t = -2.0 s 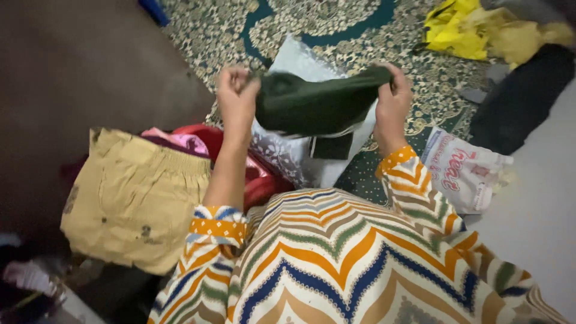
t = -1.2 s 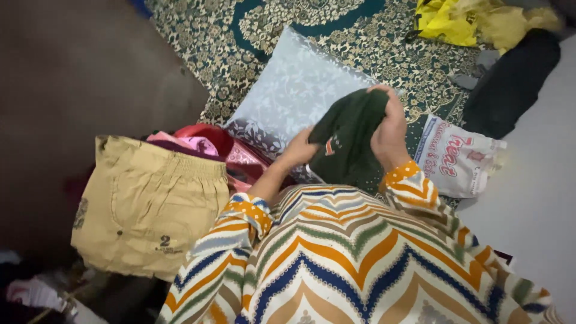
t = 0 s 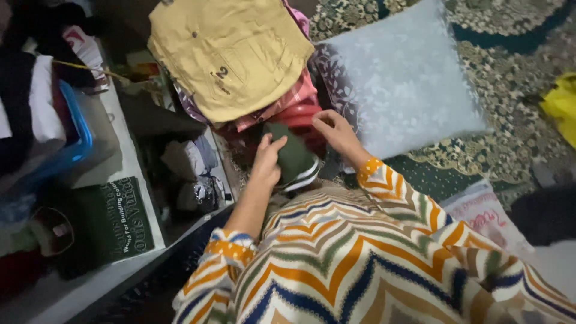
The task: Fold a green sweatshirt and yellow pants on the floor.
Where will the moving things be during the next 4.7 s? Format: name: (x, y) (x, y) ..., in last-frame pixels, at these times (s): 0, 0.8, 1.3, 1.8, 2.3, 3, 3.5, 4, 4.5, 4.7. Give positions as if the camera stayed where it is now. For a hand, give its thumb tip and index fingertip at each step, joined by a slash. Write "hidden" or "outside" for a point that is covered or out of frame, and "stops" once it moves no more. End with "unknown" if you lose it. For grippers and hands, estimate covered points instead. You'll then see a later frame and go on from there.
dark green pants with white side stripes: (292, 160) (399, 137) (422, 108) (435, 82) (454, 97) (457, 96) (415, 93) (418, 99) (441, 76) (434, 92)
left hand: (285, 136)/(283, 130) (396, 127)/(387, 111) (429, 78)/(427, 84) (440, 56)/(447, 42) (438, 85)/(444, 83) (435, 85)/(431, 82) (442, 70)/(439, 72) (430, 90)/(449, 82) outside (453, 70)/(473, 64)
right hand: (316, 120)/(317, 117) (447, 116)/(431, 111) (487, 80)/(466, 72) (444, 93)/(467, 89) (508, 88)/(498, 76) (519, 98)/(512, 84) (444, 77)/(443, 81) (439, 90)/(457, 83) (523, 126)/(545, 111) (502, 117)/(518, 94)

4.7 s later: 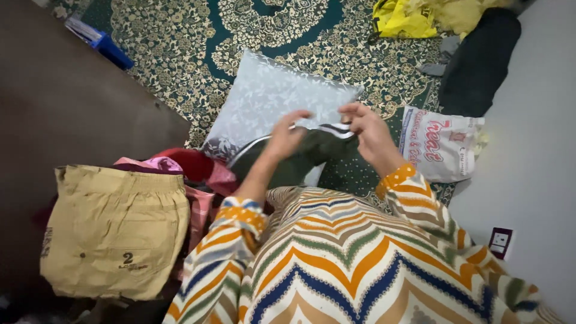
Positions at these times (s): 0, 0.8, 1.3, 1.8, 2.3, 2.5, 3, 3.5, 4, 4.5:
dark green pants with white side stripes: (306, 153) (312, 176) (333, 133) (299, 121) (234, 28) (236, 82) (260, 132) (289, 124) (287, 133) (298, 132)
left hand: (300, 130)/(305, 116) (325, 139)/(323, 136) (297, 176)/(296, 170) (229, 122)/(232, 124) (158, 36)/(177, 21) (194, 126)/(208, 121) (259, 142)/(264, 151) (247, 113)/(246, 106) (321, 176)/(319, 182) (300, 148)/(306, 155)
right hand: (356, 128)/(346, 108) (339, 151)/(336, 137) (378, 105)/(373, 96) (429, 94)/(427, 85) (351, 64)/(351, 46) (333, 113)/(342, 96) (345, 156)/(351, 157) (390, 149)/(385, 150) (309, 162)/(312, 159) (325, 132)/(318, 130)

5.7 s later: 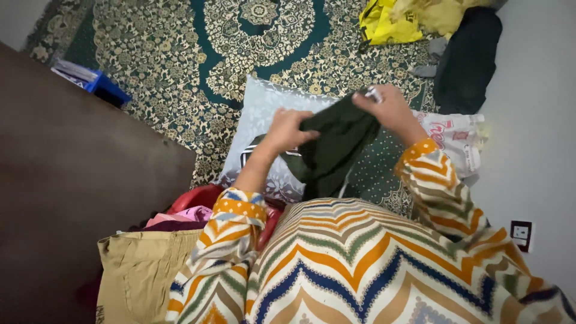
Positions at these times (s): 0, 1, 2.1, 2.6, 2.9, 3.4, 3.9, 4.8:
dark green pants with white side stripes: (333, 144) (310, 142) (332, 133) (359, 131) (375, 145) (376, 133) (349, 151) (317, 135)
left hand: (315, 135)/(314, 122) (313, 95)/(312, 88) (308, 143)/(303, 136) (318, 136)/(315, 129) (377, 161)/(370, 155) (347, 151)/(344, 150) (313, 144)/(312, 139) (273, 141)/(273, 132)
right hand: (351, 105)/(355, 109) (317, 114)/(320, 79) (377, 76)/(378, 70) (425, 72)/(428, 71) (439, 64)/(443, 63) (471, 61)/(475, 54) (424, 101)/(417, 91) (342, 111)/(344, 108)

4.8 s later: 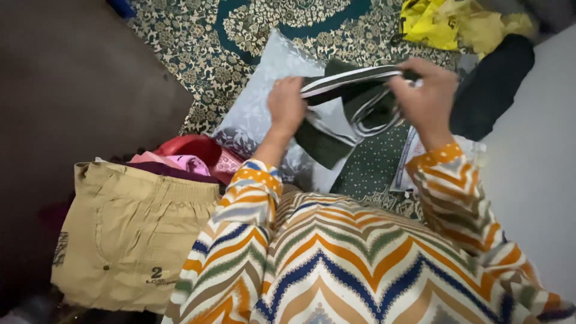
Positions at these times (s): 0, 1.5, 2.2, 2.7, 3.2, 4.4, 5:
dark green pants with white side stripes: (351, 99) (408, 88) (404, 91) (395, 98) (367, 91) (320, 93) (299, 97)
left hand: (298, 95)/(301, 85) (346, 112)/(353, 106) (356, 120)/(355, 116) (330, 109)/(330, 110) (290, 96)/(292, 88) (276, 114)/(276, 116) (301, 111)/(300, 113)
right hand: (393, 77)/(394, 75) (477, 61)/(482, 57) (482, 65)/(487, 58) (493, 71)/(499, 67) (472, 61)/(478, 54) (388, 113)/(393, 104) (337, 96)/(343, 78)

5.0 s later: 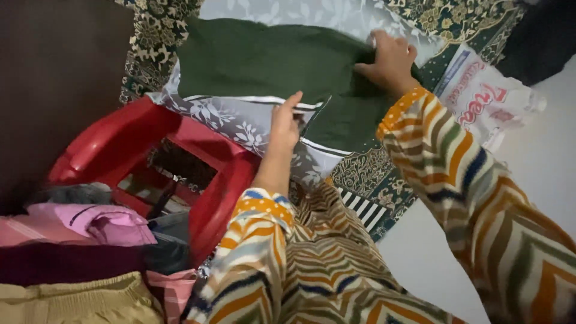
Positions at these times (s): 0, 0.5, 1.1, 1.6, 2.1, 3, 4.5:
dark green pants with white side stripes: (292, 72) (310, 117) outside (323, 61) (319, 69) (313, 66) (313, 66)
left hand: (296, 92)/(294, 92) (308, 129)/(307, 114) outside (279, 155)/(276, 163) (268, 171)/(262, 164) (296, 102)/(301, 106) outside
right hand: (356, 68)/(372, 33) (388, 137)/(359, 127) outside (345, 186)/(352, 164) (333, 189)/(334, 173) (343, 97)/(348, 82) outside

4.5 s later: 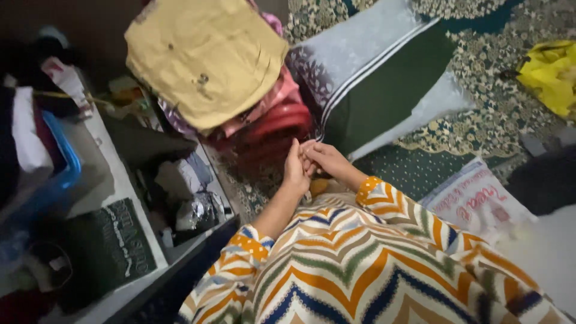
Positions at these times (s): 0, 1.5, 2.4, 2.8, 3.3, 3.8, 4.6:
dark green pants with white side stripes: (383, 95) (367, 88) (390, 69) outside outside (442, 31) (459, 41)
left hand: (295, 144)/(312, 144) (357, 48)/(354, 51) outside outside outside outside outside
right hand: (308, 150)/(304, 157) (395, 82)/(398, 85) (486, 15)/(488, 20) outside outside outside outside

